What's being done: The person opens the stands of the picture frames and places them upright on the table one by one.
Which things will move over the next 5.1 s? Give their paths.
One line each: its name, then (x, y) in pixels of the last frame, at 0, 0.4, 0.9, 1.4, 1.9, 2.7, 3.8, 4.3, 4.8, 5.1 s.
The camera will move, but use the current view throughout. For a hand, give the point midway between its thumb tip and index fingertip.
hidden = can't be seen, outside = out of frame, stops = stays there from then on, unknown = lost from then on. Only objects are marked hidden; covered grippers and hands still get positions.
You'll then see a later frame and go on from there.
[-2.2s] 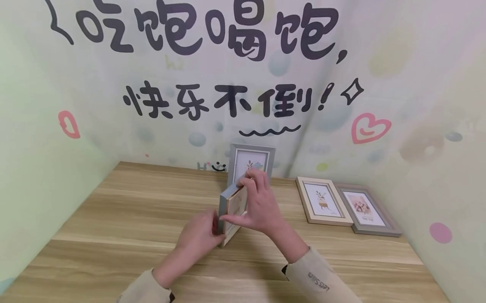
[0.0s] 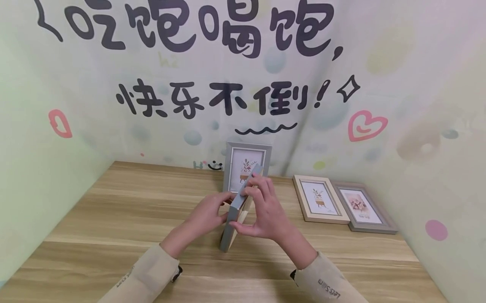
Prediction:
gold picture frame with blue-gray sides: (240, 209) (240, 209) (239, 209) (239, 209) (239, 209) (239, 209) (240, 207) (229, 198) (216, 193) (205, 184)
left hand: (235, 209) (235, 208) (234, 205) (231, 205) (218, 230) (224, 234) (223, 234) (205, 219) (193, 204) (181, 193)
right hand: (236, 206) (236, 206) (236, 206) (235, 205) (232, 204) (233, 205) (250, 193) (249, 189) (241, 187) (229, 185)

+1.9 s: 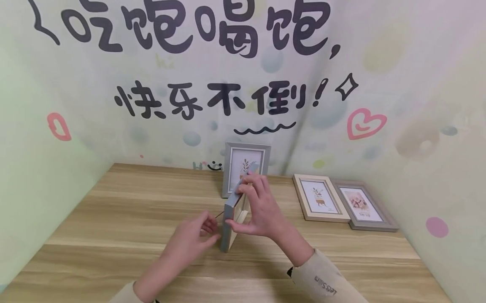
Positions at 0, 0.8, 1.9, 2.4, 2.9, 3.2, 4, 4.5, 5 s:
gold picture frame with blue-gray sides: (238, 210) (238, 210) (239, 207) (228, 198) (215, 193) (204, 185) (194, 167) stops
left hand: (218, 231) (223, 234) (223, 235) (204, 220) (192, 205) (180, 194) (172, 171) stops
right hand: (231, 204) (232, 205) (249, 193) (249, 189) (240, 187) (229, 186) (216, 178) (213, 182) (209, 186)

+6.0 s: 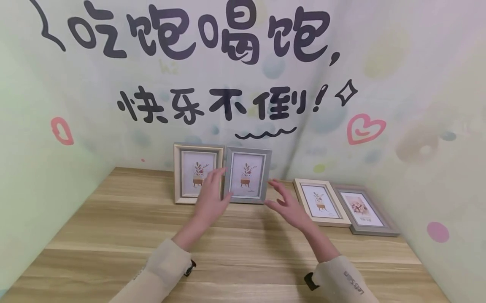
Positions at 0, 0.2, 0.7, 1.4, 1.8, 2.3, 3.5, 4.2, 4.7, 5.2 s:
cream wooden picture frame: (320, 201) (320, 201) (320, 201) (320, 201) (320, 201) (316, 202) (313, 196) (318, 191) (311, 200) (311, 207)
left hand: (229, 180) (248, 190) (276, 206) (302, 219) (302, 220) (300, 219) (290, 209) (287, 208) (284, 217) (280, 221)
right hand: (266, 191) (286, 192) (323, 200) (335, 212) (334, 214) (336, 223) (333, 219) (330, 211) (325, 217) (332, 205)

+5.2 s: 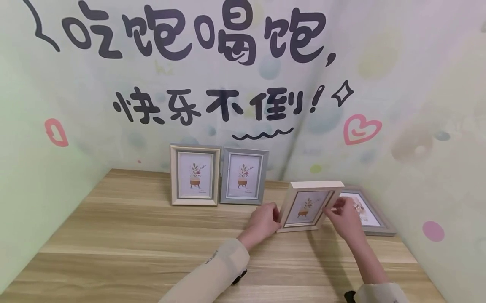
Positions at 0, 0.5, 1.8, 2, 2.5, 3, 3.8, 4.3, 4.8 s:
cream wooden picture frame: (308, 207) (308, 208) (310, 216) stops
left hand: (278, 222) (278, 222) (286, 246) (286, 241) (303, 219) (297, 217) (290, 231) (293, 238) (294, 238)
right hand: (329, 205) (310, 195) (308, 212) stops

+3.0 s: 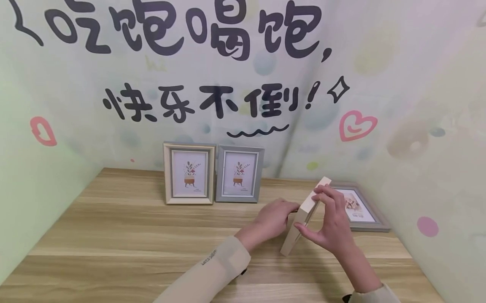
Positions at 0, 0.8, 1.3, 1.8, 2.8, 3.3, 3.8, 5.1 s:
cream wooden picture frame: (306, 215) (305, 216) (307, 217) (307, 214) (306, 211) (304, 192) (300, 179) (291, 180)
left hand: (293, 215) (286, 229) (289, 236) (290, 236) (286, 224) (277, 193) (277, 186) (271, 195)
right hand: (305, 210) (303, 209) (304, 209) (306, 209) (320, 205) (324, 193) (316, 185) (305, 184)

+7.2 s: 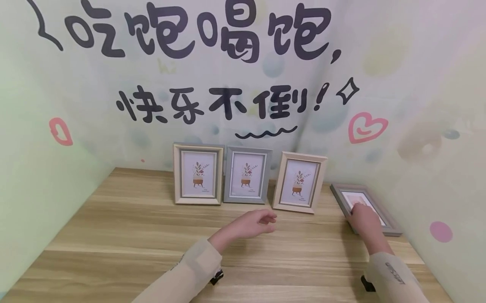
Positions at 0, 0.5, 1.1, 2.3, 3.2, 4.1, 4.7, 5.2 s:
dark gray picture frame with pink photo: (364, 209) (364, 208) (364, 210) (364, 211) (371, 205) (368, 209) (348, 226) (335, 226)
left hand: (276, 223) (275, 225) (275, 228) (275, 232) (277, 233) (293, 238) (315, 249) (313, 247)
right hand: (350, 217) (353, 216) (356, 222) (355, 222) (363, 216) (360, 223) (336, 235) (322, 238)

